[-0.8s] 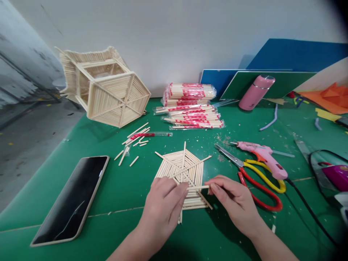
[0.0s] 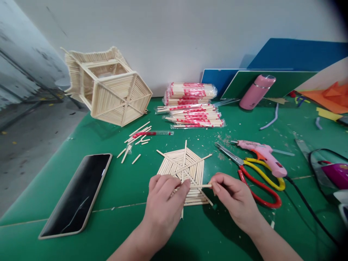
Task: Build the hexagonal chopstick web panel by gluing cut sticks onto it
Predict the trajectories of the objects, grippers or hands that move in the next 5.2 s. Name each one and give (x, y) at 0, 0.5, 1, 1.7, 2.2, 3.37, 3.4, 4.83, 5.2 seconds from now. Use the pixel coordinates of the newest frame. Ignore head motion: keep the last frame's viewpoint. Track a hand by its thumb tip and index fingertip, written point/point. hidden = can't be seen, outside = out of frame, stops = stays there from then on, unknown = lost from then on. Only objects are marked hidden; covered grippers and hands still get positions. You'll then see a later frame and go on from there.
short wooden chopstick piece: (198, 186) (193, 181) (202, 193) (200, 187) (197, 182) (198, 182) (198, 182) (187, 175) (188, 175)
scissors with red and yellow handles: (243, 165) (243, 165) (243, 165) (243, 165) (243, 165) (243, 165) (243, 165) (228, 198) (226, 201)
left hand: (184, 189)/(191, 184) (183, 186)/(189, 182) (193, 196)/(198, 193) (190, 191)/(196, 189) (189, 189)/(194, 187) (189, 188)/(196, 187) (189, 188)/(196, 187) (183, 184)/(190, 179) (184, 185)/(191, 178)
right hand: (212, 184)/(210, 192) (232, 179)/(231, 171) (217, 195)/(213, 199) (250, 185)/(247, 177) (201, 202)/(196, 202) (270, 163)/(263, 157) (270, 162)/(263, 156) (245, 247)/(227, 197) unknown

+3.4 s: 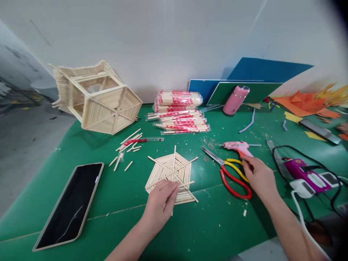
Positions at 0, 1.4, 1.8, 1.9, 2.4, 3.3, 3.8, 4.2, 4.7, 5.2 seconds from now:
short wooden chopstick piece: (185, 183) (175, 179) (176, 179) (175, 180) (186, 185) (186, 212) (182, 207) (182, 207) (182, 206) (185, 205)
scissors with red and yellow handles: (225, 164) (210, 195) (207, 198) (207, 199) (216, 195) (230, 174) stops
left hand: (177, 190)/(183, 188) (171, 187)/(177, 182) (172, 188)/(178, 181) (172, 189)/(178, 182) (179, 193)/(185, 191) (175, 218)/(183, 215) (165, 213)/(169, 208) (169, 218)/(175, 210) (169, 216)/(174, 213) (178, 208)/(178, 216)
right hand: (245, 162)/(240, 157) (220, 232)/(208, 194) unknown

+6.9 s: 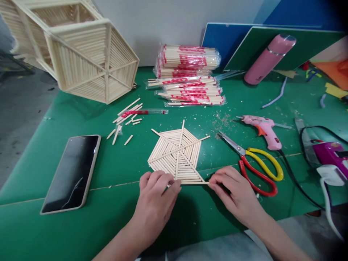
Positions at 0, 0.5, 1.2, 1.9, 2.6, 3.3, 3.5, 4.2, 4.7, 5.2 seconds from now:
left hand: (177, 187)/(184, 184) (174, 188)/(178, 190) (172, 190)/(176, 193) (175, 188)/(178, 193) (175, 186)/(178, 192) (174, 186)/(177, 191) (173, 186)/(177, 190) (174, 186)/(178, 190) (175, 185)/(178, 189) (171, 185)/(175, 186)
right hand: (213, 184)/(211, 186) (208, 185)/(207, 187) (209, 184)/(205, 180) (207, 184)/(203, 180) (207, 183)/(204, 180) (207, 183)/(204, 180) (207, 183)/(204, 180) (207, 182)/(204, 180) (212, 183)/(208, 177) (263, 166)/(261, 158)

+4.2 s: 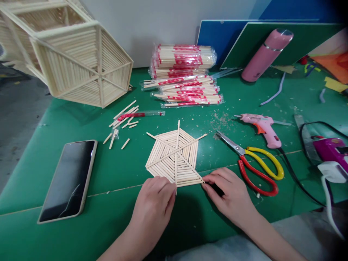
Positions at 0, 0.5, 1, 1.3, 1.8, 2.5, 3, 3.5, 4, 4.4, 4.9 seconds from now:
short wooden chopstick piece: (189, 183) (189, 184) (186, 184) (175, 166) (175, 143) (169, 147) (181, 153) (173, 157) (174, 154) (180, 158) (187, 159)
scissors with red and yellow handles: (245, 154) (245, 154) (245, 154) (244, 155) (259, 157) (213, 179) (207, 183) (208, 184) (208, 181) (208, 184) (209, 190)
left hand: (172, 189)/(176, 193) (173, 189)/(177, 193) (168, 190)/(173, 190) (165, 179)/(168, 183) (172, 161)/(171, 160) (165, 161)/(165, 161) (175, 171)/(174, 167) (175, 170)/(178, 173) (172, 172)/(171, 171) (172, 173)/(176, 176) (174, 175)/(178, 179)
right hand: (206, 185)/(203, 182) (211, 185)/(207, 179) (263, 166)/(261, 157) (261, 163)/(259, 162) (265, 166)/(253, 156) (215, 202)/(215, 171) (209, 203)/(208, 175) (212, 196)/(209, 182) (213, 195)/(210, 179) (214, 199)/(210, 182) (212, 204)/(208, 194)

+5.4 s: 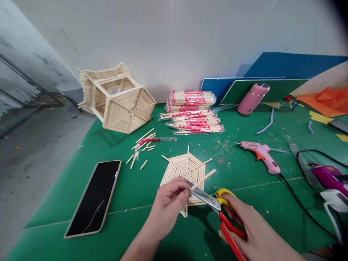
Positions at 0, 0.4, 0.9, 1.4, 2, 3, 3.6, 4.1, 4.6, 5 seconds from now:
short wooden chopstick piece: (202, 180) (205, 182) (206, 184) (205, 184) (208, 186) (210, 186) (210, 190) (207, 185) (208, 189) (210, 190)
scissors with red and yellow handles: (219, 208) (220, 208) (220, 209) (220, 212) (221, 212) (222, 215) (222, 218) (220, 212) (222, 217) (222, 217)
left hand: (192, 191)/(194, 194) (194, 192)/(195, 196) (196, 195)/(196, 199) (195, 195)/(196, 199) (195, 195)/(197, 198) (199, 199)/(198, 200) (200, 202)/(199, 203) (198, 197)/(198, 198) (199, 203)/(199, 204) (199, 205)/(197, 200)
right hand: (221, 227)/(217, 203) (223, 231)/(218, 201) (223, 234)/(218, 203) (219, 238)/(218, 210) (220, 232)/(217, 211) (225, 236)/(217, 212) (221, 235)/(221, 215) (218, 233)/(220, 211) (222, 234)/(219, 214) (223, 235)/(219, 212)

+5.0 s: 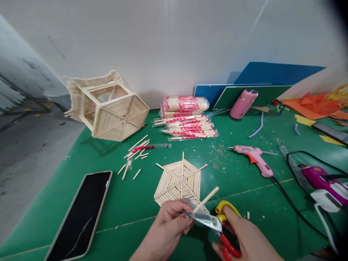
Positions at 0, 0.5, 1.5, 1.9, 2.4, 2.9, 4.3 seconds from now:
scissors with red and yellow handles: (220, 227) (220, 228) (219, 223) (218, 225) (218, 223) (216, 218) (244, 180)
left hand: (195, 218)/(192, 212) (195, 219)/(193, 214) (195, 214)/(194, 215) (194, 222)/(191, 219) (194, 216)/(192, 218) (192, 212)/(191, 213) (191, 203)/(190, 213)
right hand: (221, 247)/(216, 222) (222, 250)/(216, 226) (223, 245)/(216, 223) (219, 249)/(214, 218) (221, 243)/(212, 221) (217, 238)/(217, 220) (198, 200)/(203, 205)

